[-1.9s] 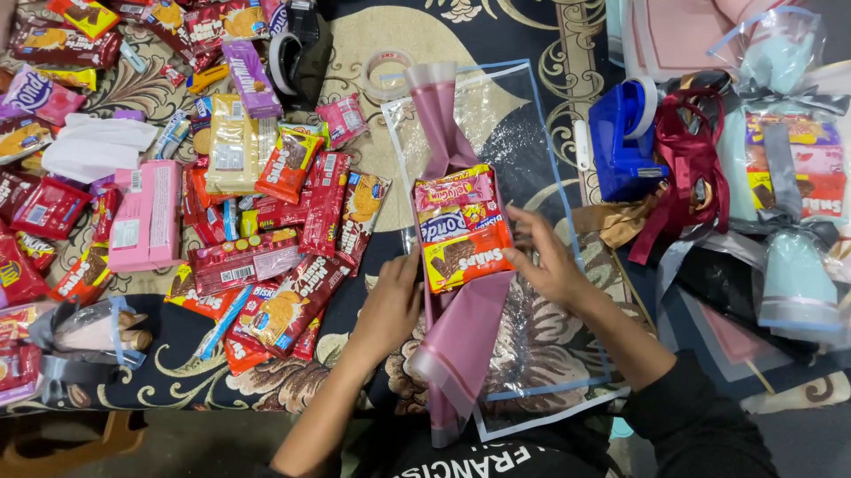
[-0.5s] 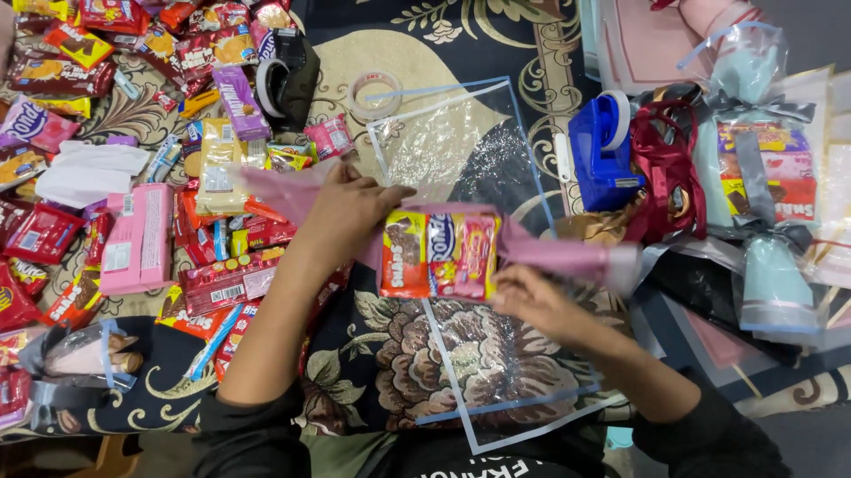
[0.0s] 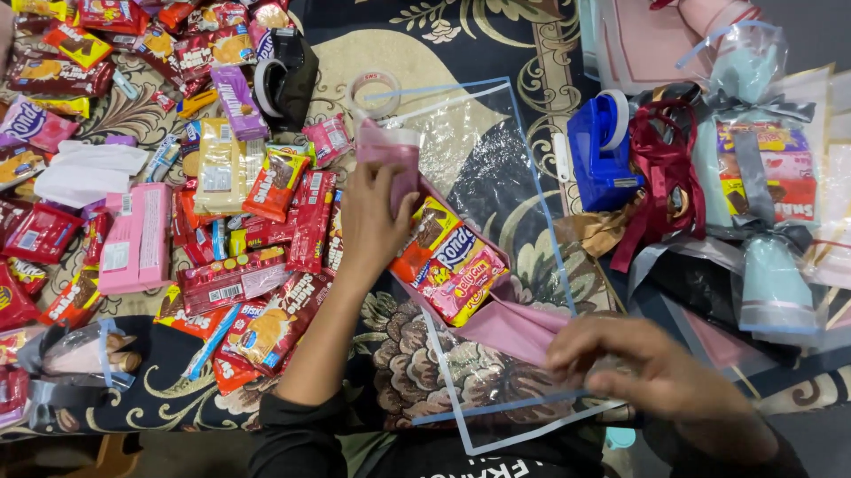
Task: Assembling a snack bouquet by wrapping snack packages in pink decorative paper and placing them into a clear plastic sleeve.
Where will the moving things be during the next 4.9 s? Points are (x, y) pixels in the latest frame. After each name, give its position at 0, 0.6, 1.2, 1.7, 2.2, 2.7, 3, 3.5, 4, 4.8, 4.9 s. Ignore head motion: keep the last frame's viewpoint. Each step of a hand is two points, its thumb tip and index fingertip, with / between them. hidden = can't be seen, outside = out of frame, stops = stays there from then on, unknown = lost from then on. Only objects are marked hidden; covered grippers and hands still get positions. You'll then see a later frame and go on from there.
left hand: (414, 193)/(401, 170) (439, 210)/(432, 203) (456, 215)/(455, 194) (454, 215)/(459, 194) (457, 218)/(463, 198) (429, 215)/(439, 192) (437, 220)/(462, 202) (439, 220)/(462, 205) (433, 220)/(439, 183) (438, 218)/(435, 205) (436, 218)/(433, 207)
right hand: (592, 383)/(559, 370) (477, 243)/(478, 243) (477, 215)/(470, 202) (469, 200)/(464, 180) (467, 201)/(452, 184) (466, 195)/(441, 193) (468, 201)/(445, 188) (467, 198)/(444, 185) (465, 199)/(447, 188) (453, 197)/(438, 187) (461, 195)/(447, 179)

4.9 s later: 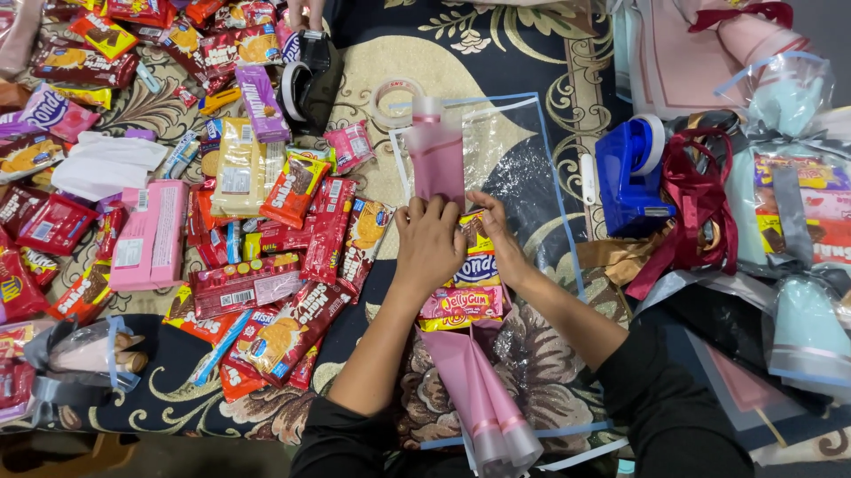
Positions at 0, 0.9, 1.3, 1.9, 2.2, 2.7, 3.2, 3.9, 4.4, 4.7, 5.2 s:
strip of clear tape: hidden hidden hidden hidden hidden hidden hidden (664, 236) (654, 260) (637, 259) (472, 189)
left hand: (458, 234)/(455, 222) (453, 228)/(453, 216) (452, 224)/(454, 212) (450, 224)/(448, 199) (452, 219)/(451, 198) (452, 220)/(453, 206) (451, 222)/(457, 211) (452, 221)/(454, 212) (453, 221)/(455, 212) (450, 220)/(447, 207) (452, 220)/(444, 188)
right hand: (488, 214)/(472, 194) (499, 205)/(484, 183) (487, 216)/(475, 189) (501, 198)/(485, 186) (508, 191)/(500, 185) (682, 159)/(687, 169) (660, 170)/(660, 181) (674, 256)/(670, 267) (660, 270)/(670, 286) (641, 264)/(635, 271) (484, 182)/(488, 207)

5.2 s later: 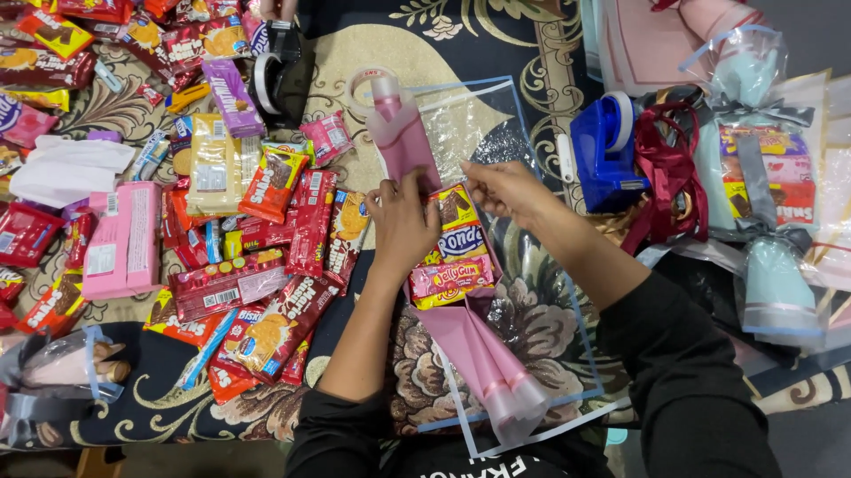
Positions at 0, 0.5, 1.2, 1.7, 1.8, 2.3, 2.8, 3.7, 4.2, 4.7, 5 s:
strip of clear tape: (452, 171) (448, 155) (441, 178) (449, 202) (450, 204) (449, 214) hidden hidden hidden hidden hidden
left hand: (435, 204)/(424, 173) (437, 205)/(423, 172) (434, 205)/(441, 170) (436, 204)/(443, 192) (435, 205)/(443, 193) (434, 205)/(441, 196) (430, 192)/(430, 165) (407, 243)/(389, 209) (399, 235)/(396, 210) (407, 203)/(394, 199) (402, 205)/(390, 192)
right hand: (463, 164)/(469, 188) (459, 146)/(464, 169) (451, 173)/(455, 193) (455, 199)/(460, 209) (458, 208)/(460, 211) (459, 219)/(474, 208) (484, 224)/(493, 215) (458, 222)/(464, 179) (416, 236)/(401, 220) (426, 235)/(418, 225) (428, 235)/(419, 225)

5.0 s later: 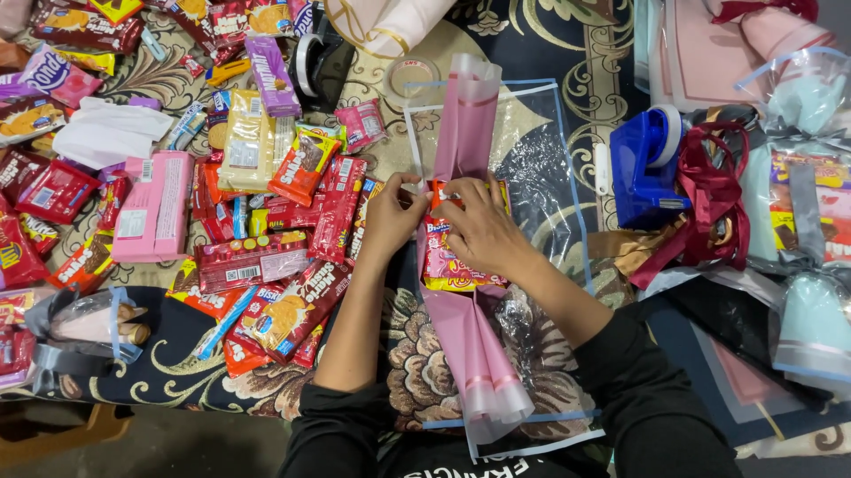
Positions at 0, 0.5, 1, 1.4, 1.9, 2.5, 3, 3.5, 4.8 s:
snack bouquet in pink paper: (465, 235) (463, 234) (462, 233) (463, 234) (468, 233) (482, 222) (483, 226) stops
left hand: (431, 198)/(420, 184) (422, 203)/(423, 201) (417, 195)/(427, 187) (419, 193)/(423, 194) (410, 201)/(422, 192) (429, 253)/(417, 244) (437, 266)/(422, 265) (451, 276)/(449, 257) (431, 249)/(426, 208)
right hand: (454, 230)/(446, 220) (453, 228)/(446, 219) (453, 228)/(442, 216) (454, 231)/(442, 218) (442, 226)/(432, 202) (538, 260)/(489, 257) (462, 270)/(470, 264) (474, 273)/(477, 263) (543, 242)/(557, 205)

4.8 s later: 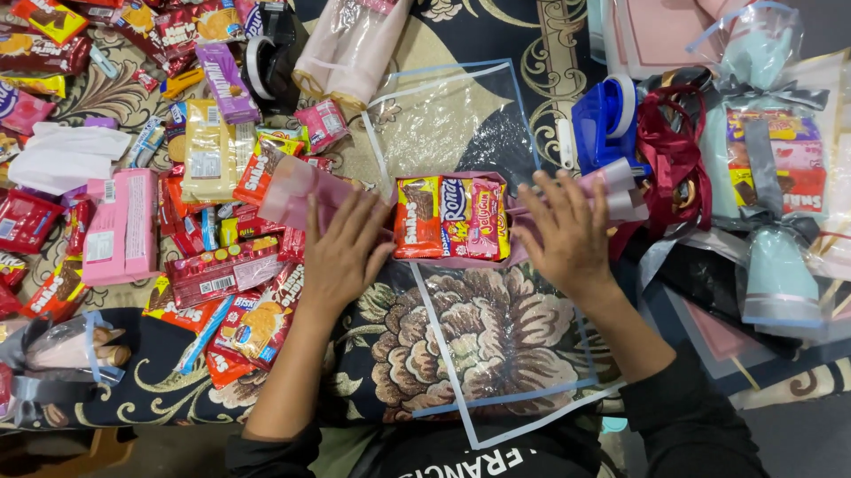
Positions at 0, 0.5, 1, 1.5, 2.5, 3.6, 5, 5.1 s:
snack bouquet in pink paper: (451, 219) (449, 220) (444, 239) (440, 241) (421, 241) (420, 233) stops
left hand: (399, 243)/(390, 202) (415, 267)/(400, 200) (453, 318)/(474, 242) (465, 312)/(472, 245) (441, 328)/(367, 262) (433, 307)/(382, 246) (440, 295)/(460, 284) (446, 296)/(457, 288)
right hand: (511, 225)/(520, 187) (546, 234)/(554, 209) (543, 254)/(540, 251) (506, 277)/(492, 232) (509, 260)/(483, 224) (473, 277)/(468, 233) (468, 281)/(464, 243) (467, 281)/(464, 251)

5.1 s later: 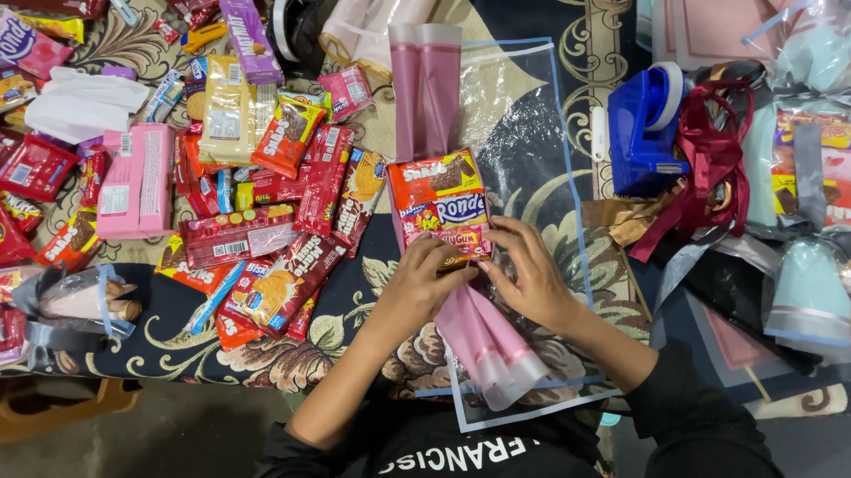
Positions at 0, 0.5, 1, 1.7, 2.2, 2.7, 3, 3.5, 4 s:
clear plastic sheet with white border: (507, 230) (507, 230) (507, 230) (507, 230) (507, 230) (505, 235) (533, 227) (629, 165) (459, 218)
left hand: (460, 279)/(471, 272) (449, 277)/(460, 275) (381, 259)/(375, 229) (453, 301)/(419, 253) (410, 281)/(379, 234) (412, 274)/(387, 232) (410, 272)/(385, 231) (413, 269)/(383, 222) (375, 335)/(361, 266)
right hand: (482, 266)/(482, 235) (493, 243)/(485, 231) (514, 248)/(506, 229) (507, 256)/(487, 214) (541, 223)/(581, 188) (553, 217)/(588, 180) (598, 184)/(608, 177) outside (516, 184)/(518, 169)

